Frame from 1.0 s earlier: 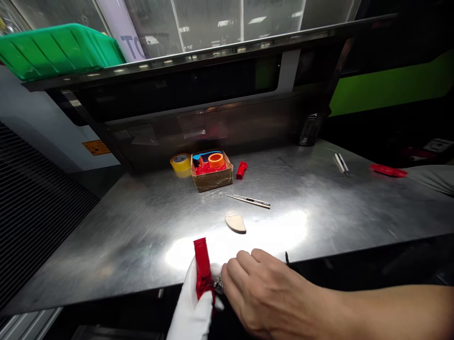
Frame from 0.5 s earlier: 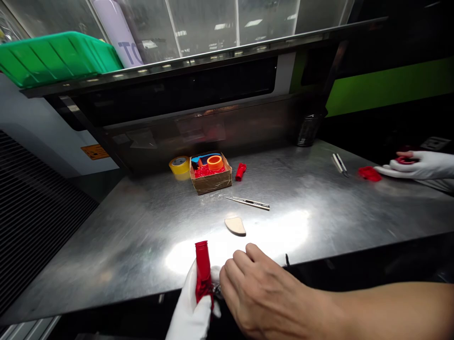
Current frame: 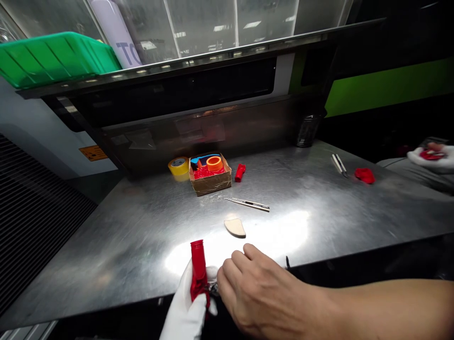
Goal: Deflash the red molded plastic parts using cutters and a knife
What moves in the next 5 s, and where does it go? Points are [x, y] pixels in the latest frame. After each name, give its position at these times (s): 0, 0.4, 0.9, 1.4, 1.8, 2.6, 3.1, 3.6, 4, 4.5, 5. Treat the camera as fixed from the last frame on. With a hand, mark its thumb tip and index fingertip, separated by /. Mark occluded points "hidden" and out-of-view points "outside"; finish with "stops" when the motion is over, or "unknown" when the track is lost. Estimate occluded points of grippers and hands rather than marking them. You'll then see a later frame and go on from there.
red molded plastic part: [199, 270] [199, 267] [201, 266] [200, 267] [185, 248] [188, 227] [227, 223] stops
red molded plastic part: [240, 173] [240, 173] [240, 173] [240, 173] [240, 173] [241, 168] [252, 274] [208, 280] [200, 278] [208, 275] [210, 276]
white-handled flush cutters: [216, 289] [214, 287] [215, 284] [233, 256] [253, 216] [246, 166] [256, 243] [250, 240] [241, 269] [233, 285] [224, 289]
left hand: [214, 290]/[210, 265] [214, 281]/[209, 264] [210, 280]/[210, 261] [189, 255]/[208, 253] [194, 244]/[193, 243] [166, 225]/[163, 218] [252, 283]/[260, 258] [213, 276]/[216, 260] [209, 277]/[207, 267] [220, 279]/[214, 263] [221, 291]/[218, 260]
right hand: [234, 293]/[236, 292] [229, 291]/[234, 291] [234, 288]/[234, 291] [239, 265]/[245, 258] [264, 224]/[261, 214] [246, 173]/[249, 171] [279, 261]/[260, 253] [260, 258]/[244, 243] [252, 288]/[241, 260] [245, 303]/[245, 284] [240, 295]/[244, 293]

